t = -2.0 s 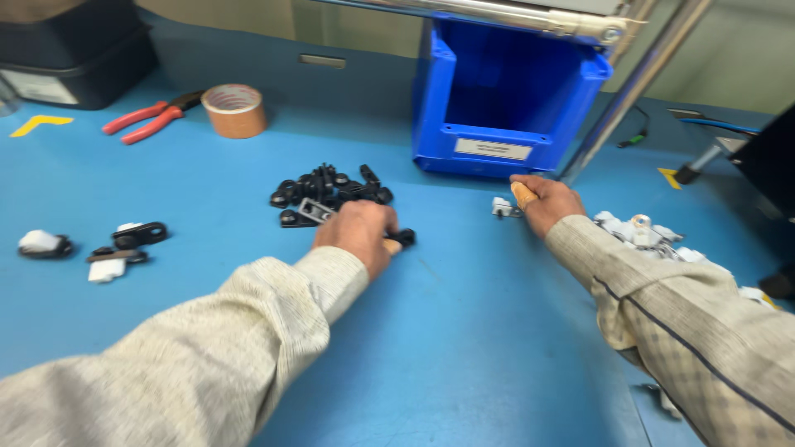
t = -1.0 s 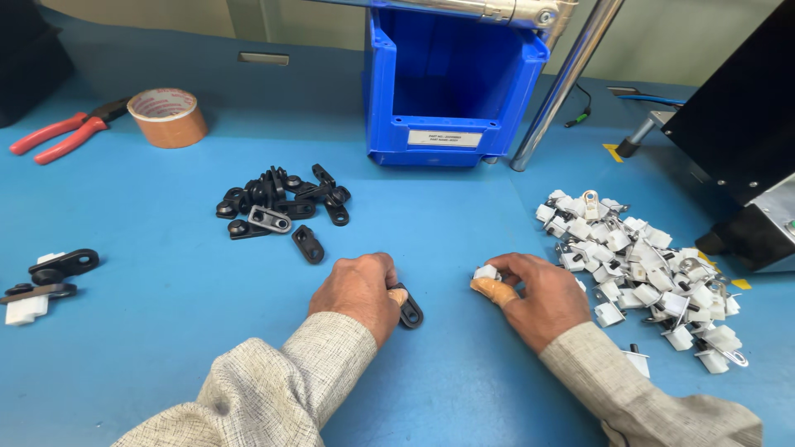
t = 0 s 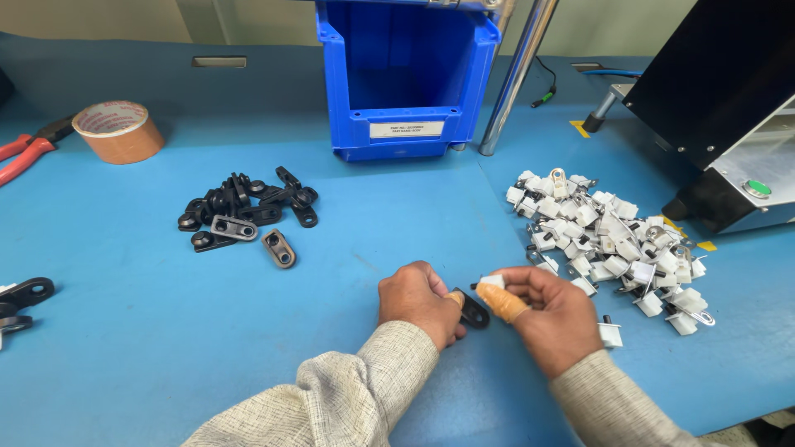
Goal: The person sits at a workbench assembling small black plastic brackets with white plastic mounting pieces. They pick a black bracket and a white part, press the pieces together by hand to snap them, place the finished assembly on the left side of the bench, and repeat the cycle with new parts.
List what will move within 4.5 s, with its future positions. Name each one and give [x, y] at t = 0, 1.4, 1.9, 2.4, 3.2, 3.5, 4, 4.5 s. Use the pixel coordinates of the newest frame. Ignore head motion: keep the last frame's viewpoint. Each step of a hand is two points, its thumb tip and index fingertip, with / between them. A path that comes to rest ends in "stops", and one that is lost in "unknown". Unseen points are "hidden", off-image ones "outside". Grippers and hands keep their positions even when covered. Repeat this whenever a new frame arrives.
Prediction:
black plastic bracket: [470, 310] [447, 302] [445, 290] [444, 290] [451, 301] [446, 288] [455, 293] [444, 290]
white mounting piece with metal tab: [491, 283] [459, 300] [458, 286] [453, 283] [455, 275] [458, 278] [463, 282] [450, 288]
left hand: [459, 293]/[444, 301] [443, 285]/[441, 300] [465, 308]/[442, 316] [475, 300]/[439, 320] [438, 282]/[440, 299] [453, 297]/[436, 290] [453, 304]/[457, 279] [458, 307]/[437, 273]
right hand: [492, 300]/[492, 281] [480, 311]/[462, 284] [465, 298]/[451, 268] [474, 301]/[451, 271] [469, 292]/[451, 266] [463, 289]/[455, 265] [474, 286]/[468, 273] [467, 284]/[460, 290]

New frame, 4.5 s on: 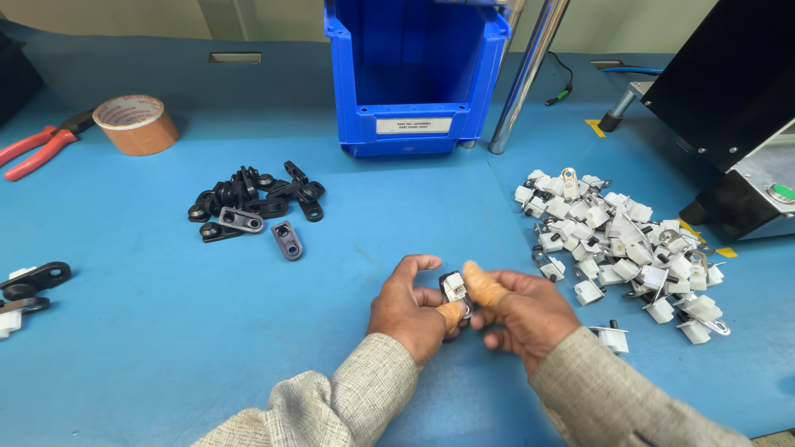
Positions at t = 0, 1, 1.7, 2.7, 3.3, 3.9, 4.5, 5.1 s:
white mounting piece with metal tab: [455, 287] [455, 296] [457, 301] [444, 297] [445, 304] [448, 285] [445, 281] [463, 293]
left hand: [462, 306]/[443, 271] [463, 319]/[458, 284] [465, 319]/[456, 292] [460, 306]/[439, 289] [461, 308]/[450, 297] [450, 292]/[447, 292] [455, 286]/[448, 295] [471, 299]/[461, 300]
right hand: [472, 283]/[466, 289] [481, 318]/[474, 310] [486, 332]/[469, 310] [474, 303]/[467, 302] [479, 292]/[473, 296] [494, 267]/[478, 288] [494, 307]/[469, 290] [488, 285]/[479, 282]

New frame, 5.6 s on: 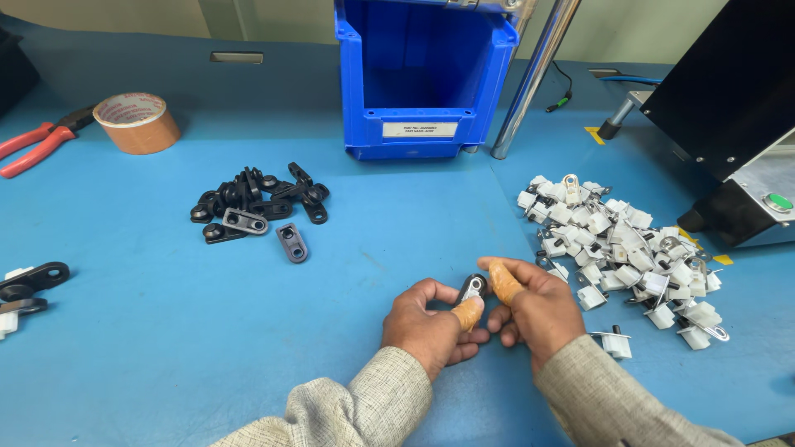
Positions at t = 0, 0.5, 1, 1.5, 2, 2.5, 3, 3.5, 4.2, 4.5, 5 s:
black plastic bracket: [470, 289] [472, 286] [449, 304] [122, 219] hidden hidden hidden hidden hidden hidden hidden
white mounting piece with metal tab: [472, 293] [473, 290] [456, 299] [101, 213] [72, 227] [35, 245] outside stops
black plastic bracket: [292, 243] [292, 243] [292, 243] [292, 243] [294, 237] [330, 249] [402, 313] [468, 327] [463, 331] [455, 323] [452, 320]
white mounting piece with metal tab: [616, 344] [616, 344] [616, 344] [614, 339] [597, 325] [588, 298] [509, 305] [475, 296] [472, 310] [466, 314] [463, 318]
left hand: [475, 299]/[465, 303] [467, 295]/[463, 300] [452, 314]/[453, 299] [101, 237]/[77, 215] [303, 244]/[291, 225] [331, 247]/[325, 229] [400, 301]/[388, 294] [448, 308]/[436, 309] [444, 320]/[437, 310] [440, 314]/[441, 323] [444, 304]/[443, 317]
right hand: [496, 279]/[481, 272] [492, 306]/[484, 271] [476, 307]/[467, 285] [616, 342]/[625, 329] [594, 333]/[603, 296] [595, 303]/[596, 280] [507, 318]/[512, 286] [472, 311]/[478, 281] [486, 330]/[479, 293] [480, 331]/[473, 300] [469, 332]/[467, 302]

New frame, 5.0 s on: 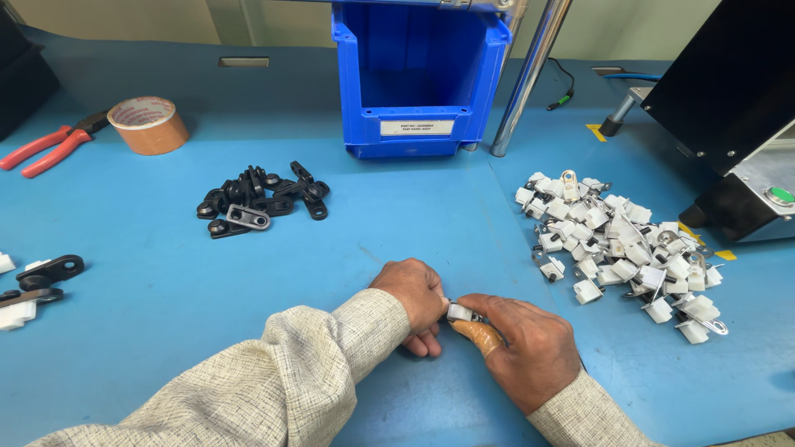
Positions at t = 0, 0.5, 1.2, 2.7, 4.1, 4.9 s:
white mounting piece with metal tab: [460, 312] [460, 301] [464, 296] [448, 294] [452, 302] [448, 302]
left hand: [444, 299]/[443, 312] [446, 293]/[440, 302] [456, 305]/[445, 326] [451, 315]/[445, 281] [456, 321]/[448, 293] [464, 320]/[451, 298]
right hand: [468, 327]/[465, 298] [462, 313]/[462, 289] [472, 307]/[461, 286] [468, 306]/[461, 304] [492, 331]/[475, 314] [474, 314]/[467, 315]

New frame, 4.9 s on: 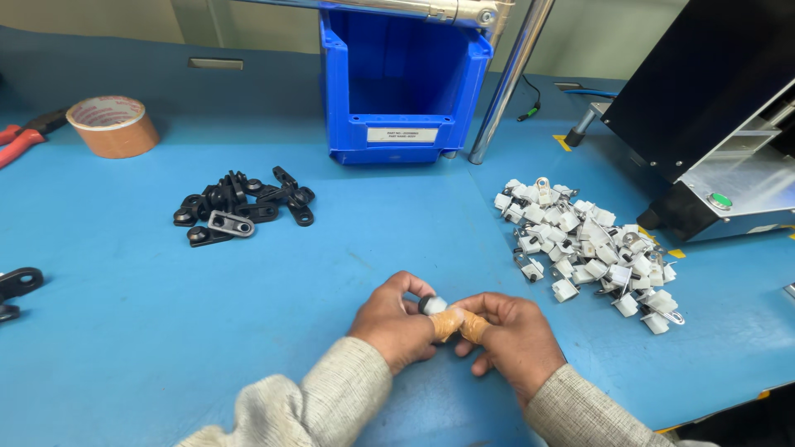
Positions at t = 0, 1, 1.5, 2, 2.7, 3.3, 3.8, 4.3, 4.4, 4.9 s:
black plastic bracket: [427, 304] [440, 303] [431, 291] [428, 282] [436, 285] [445, 287] [447, 297] [443, 306] [439, 306] [410, 307]
white mounting piece with metal tab: [435, 305] [447, 306] [439, 295] [432, 286] [436, 289] [437, 291] [441, 300] [436, 298] [433, 299] [397, 299]
white mounting piece with metal tab: [532, 269] [532, 269] [532, 269] [532, 269] [532, 269] [532, 269] [532, 269] [532, 269] [532, 269] [510, 272]
left hand: [448, 322]/[434, 301] [455, 306]/[443, 310] [452, 301]/[442, 304] [441, 293]/[438, 301] [426, 293]/[428, 299] [421, 292]/[418, 297] [429, 305]/[411, 292] [421, 312]/[413, 297] [422, 312]/[413, 298] [389, 319]/[385, 299]
right hand: [457, 316]/[450, 318] [476, 286]/[460, 290] [465, 298]/[455, 290] [452, 299]/[446, 300] [459, 282]/[445, 281] [442, 309]/[428, 274] [433, 295]/[418, 274] [430, 305]/[417, 285] [430, 307]/[419, 286] [452, 295]/[456, 264]

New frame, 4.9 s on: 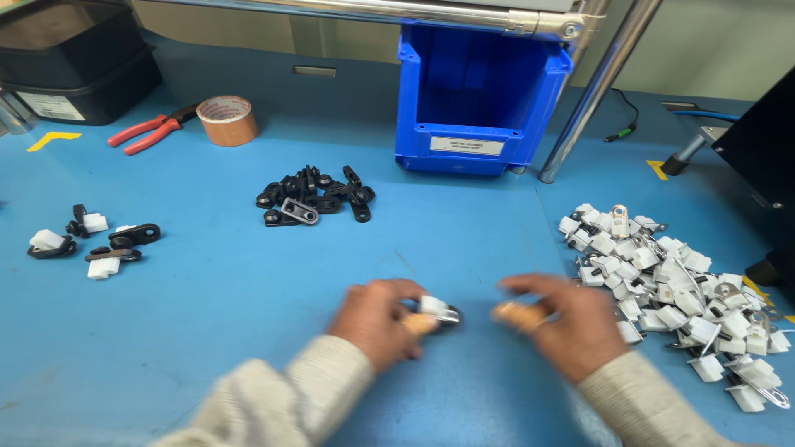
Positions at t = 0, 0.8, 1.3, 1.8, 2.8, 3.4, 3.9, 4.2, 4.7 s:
black plastic bracket: [441, 315] [163, 227] stops
white mounting piece with metal tab: [432, 305] [167, 216] stops
black plastic bracket: [299, 211] [303, 213] [405, 288] [431, 320] [488, 323] [478, 326] [483, 307] stops
white mounting piece with metal tab: [562, 302] [525, 301] [541, 315] [529, 324] [504, 316] [491, 322] [492, 306] [489, 299] [483, 298]
left hand: [429, 325]/[429, 305] [299, 212]/[273, 201] [397, 287]/[396, 271] [428, 313]/[413, 306] [471, 330]/[465, 329] [471, 313]/[469, 327] [480, 315]/[463, 320] [480, 332]/[466, 330] [472, 327]/[462, 324]
right hand: [499, 315]/[508, 284] [535, 320]/[540, 306] [557, 339]/[554, 307] [527, 343]/[535, 303] [504, 335]/[509, 300] [500, 336]/[492, 308] [492, 319]/[489, 292] [502, 321]/[482, 288] [500, 309]/[473, 284]

